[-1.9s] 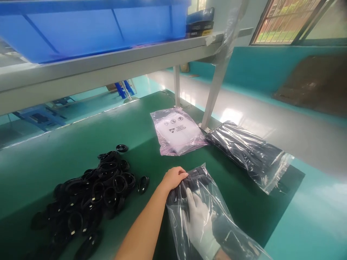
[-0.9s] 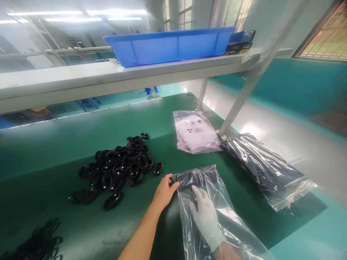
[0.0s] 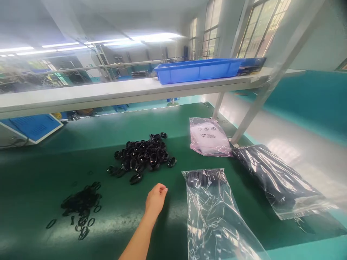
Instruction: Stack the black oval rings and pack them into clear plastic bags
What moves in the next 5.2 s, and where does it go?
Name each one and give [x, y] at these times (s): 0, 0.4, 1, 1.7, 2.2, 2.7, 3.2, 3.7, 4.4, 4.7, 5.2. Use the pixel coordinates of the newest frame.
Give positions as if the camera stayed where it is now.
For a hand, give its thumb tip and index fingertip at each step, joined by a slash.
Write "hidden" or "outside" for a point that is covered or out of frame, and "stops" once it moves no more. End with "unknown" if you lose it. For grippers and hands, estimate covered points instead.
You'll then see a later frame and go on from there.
stack of black oval rings: [136, 178] [138, 179] [142, 192] [153, 196] [149, 198] [150, 195] [150, 200] [151, 202] [150, 198] [151, 199] [147, 200]
left hand: [165, 189]/[166, 191] [132, 185]/[135, 183] [136, 203]/[135, 205] [131, 179]/[134, 178] [133, 182]/[135, 178] [134, 197]/[142, 183] [142, 212]/[146, 190] [144, 215]/[149, 188] [133, 185]/[139, 187] [130, 202]/[142, 185] [137, 216]/[141, 192]

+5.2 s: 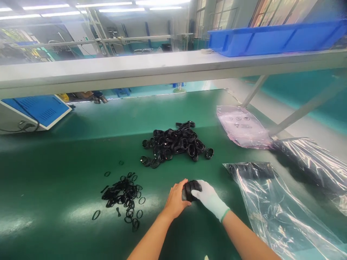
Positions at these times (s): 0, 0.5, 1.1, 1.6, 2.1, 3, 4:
left hand: [190, 206]/[188, 182] [188, 204]/[186, 180] [177, 191]/[173, 191] [179, 209]/[179, 184] [188, 208]/[184, 183] [181, 202]/[180, 206] [181, 191]/[179, 193]
right hand: [196, 191]/[194, 184] [193, 195]/[194, 185] [191, 195]/[194, 185] [192, 194]/[194, 185] [188, 193]/[195, 185] [187, 193]/[195, 186] [184, 195]/[196, 185]

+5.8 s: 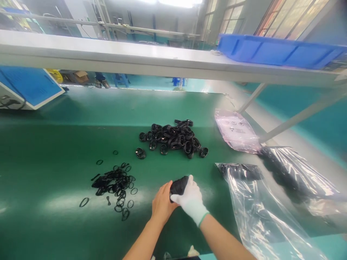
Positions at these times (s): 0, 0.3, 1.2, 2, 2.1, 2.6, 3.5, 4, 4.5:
clear plastic bag: [259, 208] [259, 208] [259, 208] [259, 208] [259, 208] [273, 204] [271, 202] stops
stack of black oval rings: [179, 187] [180, 188] [179, 187] [180, 186] [192, 189] outside [272, 203] [258, 176] [255, 181]
left hand: [175, 201]/[172, 181] [176, 205]/[173, 183] [168, 194]/[174, 184] [173, 199]/[174, 178] [177, 195]/[177, 177] [278, 248]/[283, 244] unknown
right hand: [176, 195]/[190, 177] [177, 197]/[191, 176] [176, 197]/[190, 177] [178, 192]/[194, 176] [188, 198]/[204, 182] outside unknown

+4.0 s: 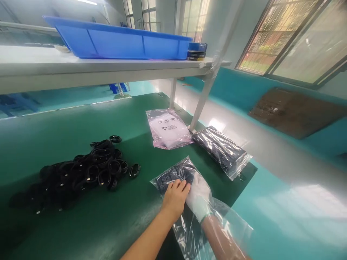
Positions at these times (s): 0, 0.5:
left hand: [182, 191]/[190, 183] [170, 198]/[171, 189]

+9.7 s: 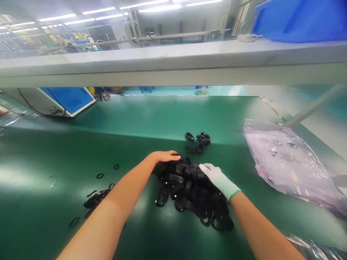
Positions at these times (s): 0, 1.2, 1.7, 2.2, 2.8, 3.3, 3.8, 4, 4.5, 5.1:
pile of black oval rings: [190, 188] [186, 199] stops
stack of black oval rings: hidden [167, 254] outside outside outside outside outside outside outside outside
left hand: [177, 157]/[175, 153] outside/[170, 226] outside/[188, 258] outside outside outside outside outside outside outside

